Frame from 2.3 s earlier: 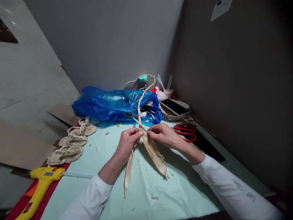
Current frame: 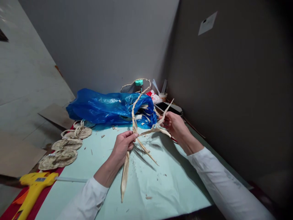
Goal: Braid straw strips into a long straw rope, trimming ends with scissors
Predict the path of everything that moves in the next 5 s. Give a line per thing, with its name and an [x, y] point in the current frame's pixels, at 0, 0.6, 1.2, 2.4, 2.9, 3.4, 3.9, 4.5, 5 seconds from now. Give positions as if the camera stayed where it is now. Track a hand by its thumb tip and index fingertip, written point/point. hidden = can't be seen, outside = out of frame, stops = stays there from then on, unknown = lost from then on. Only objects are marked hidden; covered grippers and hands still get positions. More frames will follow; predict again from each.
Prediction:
braided straw rope: [133, 110] [132, 111] [134, 109] [138, 106] stops
long straw strip: hidden hidden [162, 147] [168, 158] [172, 157] [142, 136] [141, 136] [141, 135] hidden
left hand: [140, 134]/[137, 137] [138, 134]/[133, 137] [139, 131]/[139, 135] [139, 131]/[141, 127] [139, 133]/[139, 128] [139, 133]/[139, 128] [139, 133]/[140, 135] [138, 131]/[139, 132] [141, 134]/[141, 134]
right hand: [164, 116]/[165, 116] [195, 107]/[191, 104] [145, 134]/[149, 138] [148, 135]/[148, 138] [146, 135]/[143, 139] [146, 137]/[141, 144] [143, 139]/[145, 145] [145, 136]/[144, 143] [145, 141]/[143, 142]

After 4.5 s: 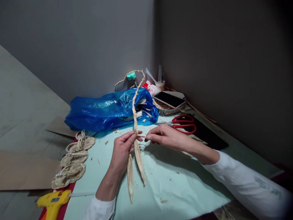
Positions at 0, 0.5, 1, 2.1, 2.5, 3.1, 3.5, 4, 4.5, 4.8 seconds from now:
left hand: [138, 134]/[140, 132] [143, 135]/[143, 134] [146, 137]/[146, 136] [141, 133]/[137, 134] [143, 135]/[138, 137] [141, 139]/[147, 140] [143, 141]/[146, 149] [147, 142]/[149, 148] [145, 136]/[147, 135] [143, 137]/[146, 140]
right hand: [147, 137]/[148, 144] [149, 142]/[147, 143] [145, 157]/[140, 151] [138, 139]/[142, 146] [142, 140]/[145, 145] [146, 137]/[150, 144] [145, 134]/[149, 142] [144, 132]/[144, 137] [145, 137]/[141, 142] [149, 139]/[148, 141]

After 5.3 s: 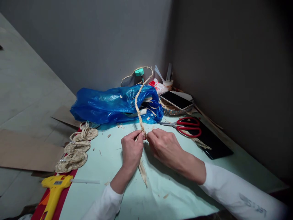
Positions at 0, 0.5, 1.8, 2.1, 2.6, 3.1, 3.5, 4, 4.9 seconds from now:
braided straw rope: [136, 103] [134, 104] [137, 100] [135, 101] [137, 98] [139, 96] [134, 102] [132, 105] [131, 104]
left hand: [144, 133]/[146, 135] [143, 133]/[144, 135] [141, 129]/[139, 126] [141, 131]/[140, 129] [141, 133]/[144, 133] [153, 138]/[155, 136] [146, 129]/[147, 131] [142, 132]/[144, 139] [140, 132]/[142, 133]
right hand: [152, 140]/[150, 141] [144, 153]/[142, 143] [139, 132]/[138, 135] [142, 130]/[143, 136] [143, 125]/[142, 131] [147, 121]/[148, 127] [144, 129]/[142, 134] [147, 134]/[146, 135] [144, 149]/[138, 143]

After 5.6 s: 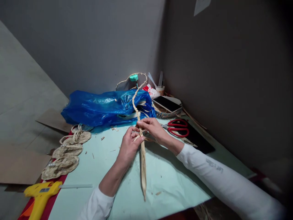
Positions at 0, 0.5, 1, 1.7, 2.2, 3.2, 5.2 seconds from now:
braided straw rope: [134, 103] [138, 103] [129, 100] [131, 98] [131, 98] [131, 100] [128, 99]
left hand: [146, 136]/[141, 133] [144, 133]/[142, 133] [136, 129]/[134, 128] [136, 135]/[141, 132] [145, 136]/[146, 131] [135, 130]/[137, 133] [137, 132]/[134, 133]
right hand: [137, 122]/[139, 130] [138, 119]/[140, 126] [135, 130]/[132, 133] [139, 124]/[139, 130] [140, 122]/[142, 127] [137, 132]/[140, 137] [190, 111]/[187, 112]

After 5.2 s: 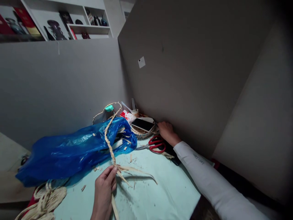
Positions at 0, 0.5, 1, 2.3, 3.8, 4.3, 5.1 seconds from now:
braided straw rope: [106, 134] [106, 135] [107, 136] hidden [109, 139] [119, 133] [111, 132]
second straw strip: hidden [159, 157] [149, 170] [123, 165] hidden hidden hidden
right hand: [161, 127]/[160, 128] [138, 141]/[136, 147] [128, 158]/[129, 161] [126, 163]/[128, 171] [120, 171]/[130, 172] [123, 152]/[129, 157] [124, 159]/[131, 166]

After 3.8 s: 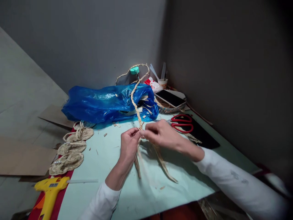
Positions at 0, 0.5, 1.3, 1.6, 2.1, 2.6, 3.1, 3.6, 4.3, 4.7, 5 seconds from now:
braided straw rope: [133, 100] [144, 97] [135, 93] [137, 91] [137, 90] [133, 95] [134, 94] [135, 94] [144, 97] [150, 94] [143, 93]
left hand: [145, 131]/[144, 135] [150, 130]/[145, 126] [142, 128]/[141, 125] [143, 131]/[146, 131] [149, 136]/[154, 128] [144, 126]/[143, 130] [140, 128]/[143, 129] [143, 129]/[144, 130] [151, 130]/[146, 129] [154, 131]/[154, 133] [145, 126]/[141, 126]
right hand: [140, 134]/[147, 137] [144, 118]/[149, 124] [145, 124]/[150, 133] [146, 121]/[145, 130] [147, 119]/[146, 126] [143, 128]/[140, 128] [149, 134]/[146, 135] [143, 145]/[139, 141] [147, 115]/[148, 122] unknown

